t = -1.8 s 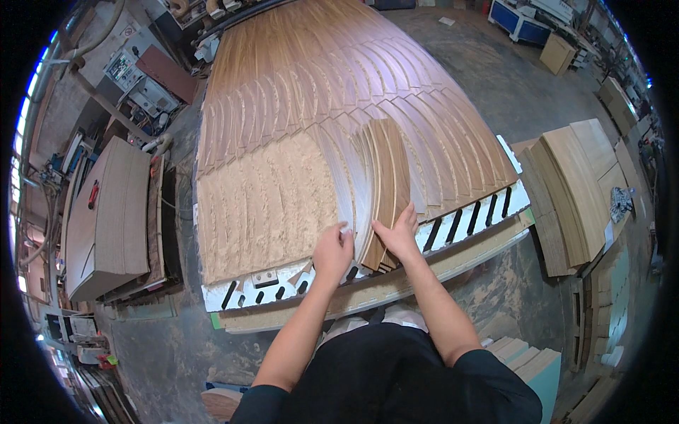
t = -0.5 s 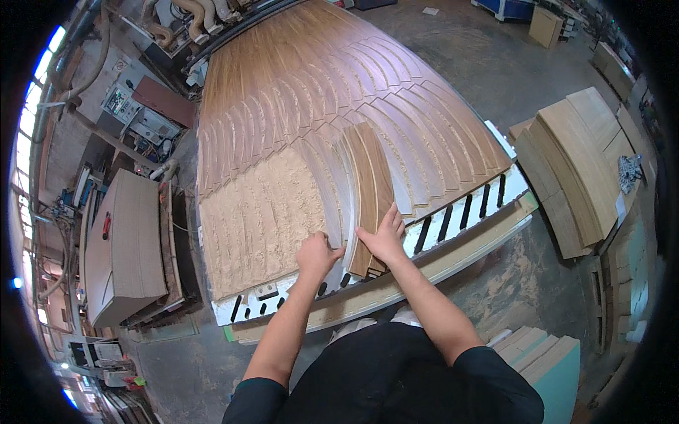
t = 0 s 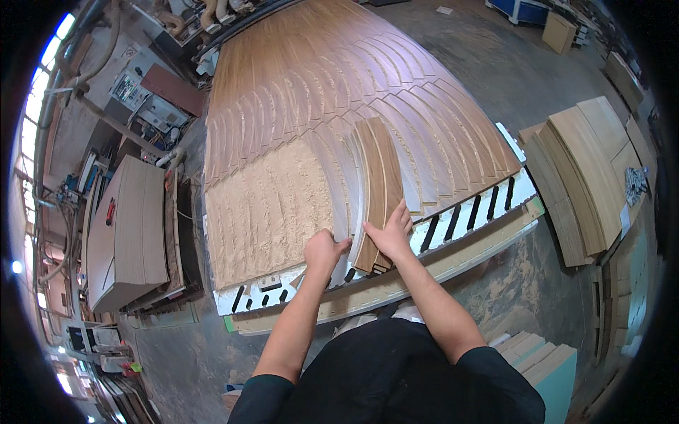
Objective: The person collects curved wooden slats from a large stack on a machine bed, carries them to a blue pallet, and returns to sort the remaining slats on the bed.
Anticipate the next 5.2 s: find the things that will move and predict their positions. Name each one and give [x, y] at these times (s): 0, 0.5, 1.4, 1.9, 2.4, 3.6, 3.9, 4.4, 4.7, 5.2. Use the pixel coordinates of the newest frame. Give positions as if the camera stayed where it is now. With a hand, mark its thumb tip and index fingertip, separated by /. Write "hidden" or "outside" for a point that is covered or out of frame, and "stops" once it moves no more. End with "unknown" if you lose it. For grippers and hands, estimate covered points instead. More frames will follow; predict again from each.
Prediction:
bundle of curved wooden slats: [381, 191] [379, 190] [381, 189] [388, 185] [381, 189] [379, 194] [361, 210] [205, 339] [204, 398] outside
curved wooden slat: [336, 185] [316, 195] [290, 205] [370, 182] hidden hidden hidden hidden hidden hidden
left hand: [350, 242]/[330, 243] [313, 256]/[293, 247] [298, 238]/[300, 236] [379, 228]/[358, 221] [376, 226]/[357, 212] [387, 212]/[362, 212] [373, 236]/[361, 228] [217, 354]/[224, 341] [211, 403]/[223, 393] outside
right hand: [364, 225]/[407, 201] [365, 225]/[407, 200] [367, 224]/[408, 198] [376, 222]/[406, 198] [380, 220]/[403, 201] [392, 220]/[401, 209] [380, 240]/[393, 223] [226, 351]/[225, 330] [214, 402]/[214, 390] outside

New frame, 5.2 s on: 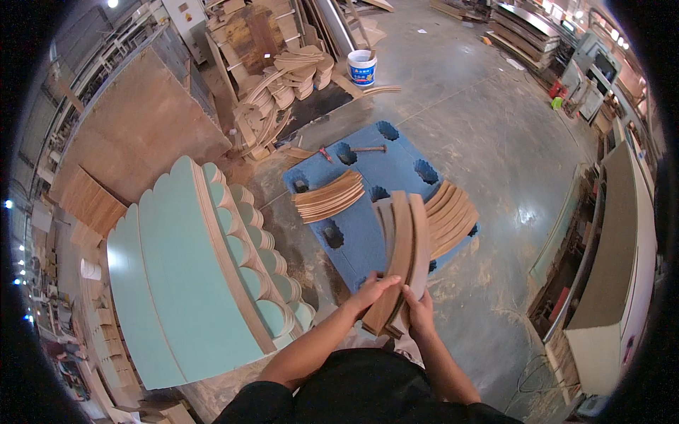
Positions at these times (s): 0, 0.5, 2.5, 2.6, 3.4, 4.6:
bundle of curved wooden slats: [403, 260] [336, 184] [325, 181] [324, 180] [320, 169] [317, 169]
left hand: [397, 276]/[388, 277] [329, 206]/[325, 211] [329, 179]/[331, 189] [329, 178]/[330, 188] [326, 182]/[322, 175] [286, 254]/[284, 247]
right hand: [405, 287]/[408, 280] [350, 218]/[353, 221] [310, 206]/[331, 204] [308, 206]/[332, 203] [331, 275]/[339, 280] [386, 377]/[390, 377]

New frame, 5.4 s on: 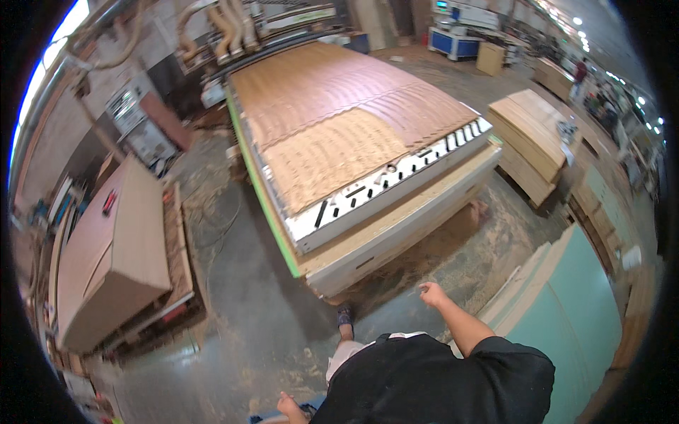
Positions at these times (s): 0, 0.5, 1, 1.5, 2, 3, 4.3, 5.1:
long jagged wood offcut strip: [440, 138] [440, 138] [440, 138] [440, 138] [449, 139] [477, 150] [548, 206] hidden
left hand: [279, 389]/[290, 396] [303, 234]/[301, 231] [403, 175]/[400, 171] [435, 152]/[430, 144] [436, 152]/[430, 148] [482, 158]/[478, 158] [582, 220]/[589, 226] [578, 221]/[578, 223]
right hand: [420, 296]/[418, 288] [406, 248]/[406, 240] [464, 218]/[464, 214] [480, 177]/[478, 172] [488, 142]/[487, 138] [479, 116]/[476, 110] [507, 173]/[490, 170] [653, 197]/[658, 188]

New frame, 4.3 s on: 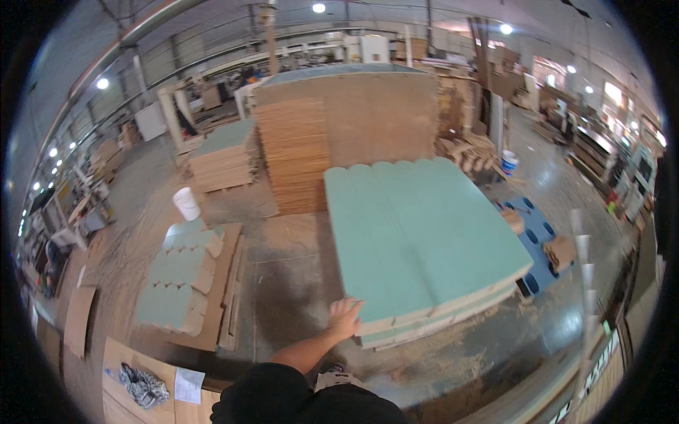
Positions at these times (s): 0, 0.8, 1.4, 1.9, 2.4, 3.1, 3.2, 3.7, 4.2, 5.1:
left hand: [359, 319]/[362, 301] [285, 325]/[279, 321] [310, 354]/[305, 351] [415, 360]/[413, 359] [492, 345]/[491, 345] [585, 385]/[590, 387] [585, 386]/[588, 388] [591, 384]/[590, 384] unknown
right hand: [542, 385]/[555, 387] [382, 147]/[379, 128] [474, 417]/[487, 407] outside [524, 423]/[533, 418] [575, 402]/[582, 400] [580, 400]/[587, 398] [579, 399]/[581, 399] unknown

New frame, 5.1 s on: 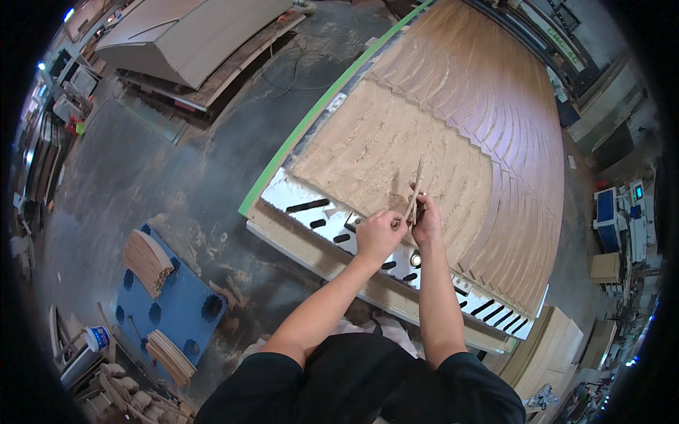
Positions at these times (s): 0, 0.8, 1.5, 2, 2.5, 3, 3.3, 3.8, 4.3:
bunch of thin wood scraps: [414, 201] [392, 257] [488, 349] outside outside outside outside outside hidden
left hand: [402, 221]/[398, 220] [348, 225]/[342, 215] [492, 367]/[497, 360] [507, 388]/[510, 384] outside outside outside outside outside
right hand: [422, 194]/[413, 191] [407, 245]/[395, 243] [492, 351]/[490, 344] outside outside outside outside unknown

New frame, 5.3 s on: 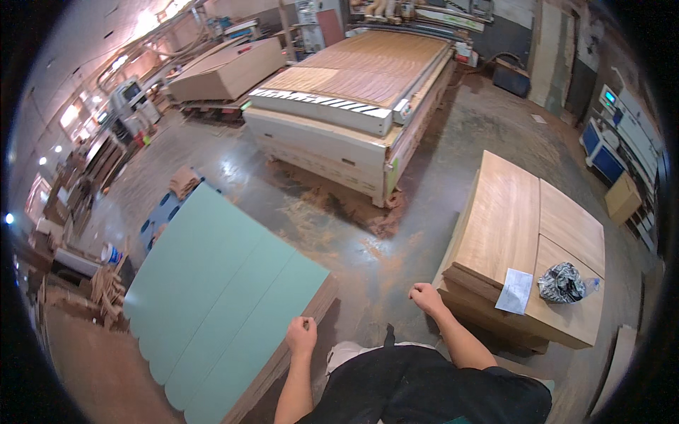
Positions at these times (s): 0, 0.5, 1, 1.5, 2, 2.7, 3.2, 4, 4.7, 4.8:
curved wooden slat: hidden hidden [328, 80] [328, 80] [328, 80] [329, 81] [329, 83] [325, 79] [313, 79] [314, 79]
left hand: [311, 320]/[308, 324] [308, 273]/[293, 266] [308, 281]/[293, 269] [279, 150]/[278, 145] [317, 98]/[315, 94] [318, 99]/[315, 98] [315, 101]/[312, 99] [313, 94]/[308, 94] [302, 96]/[300, 100] [302, 97]/[300, 101]
right hand: [412, 294]/[412, 297] [401, 235]/[402, 235] [381, 169]/[376, 170] [336, 117]/[334, 118] [326, 106]/[328, 106] [320, 106]/[323, 105] [337, 105]/[340, 105] [328, 99]/[331, 99] [308, 86]/[313, 89] [308, 88]/[313, 90]

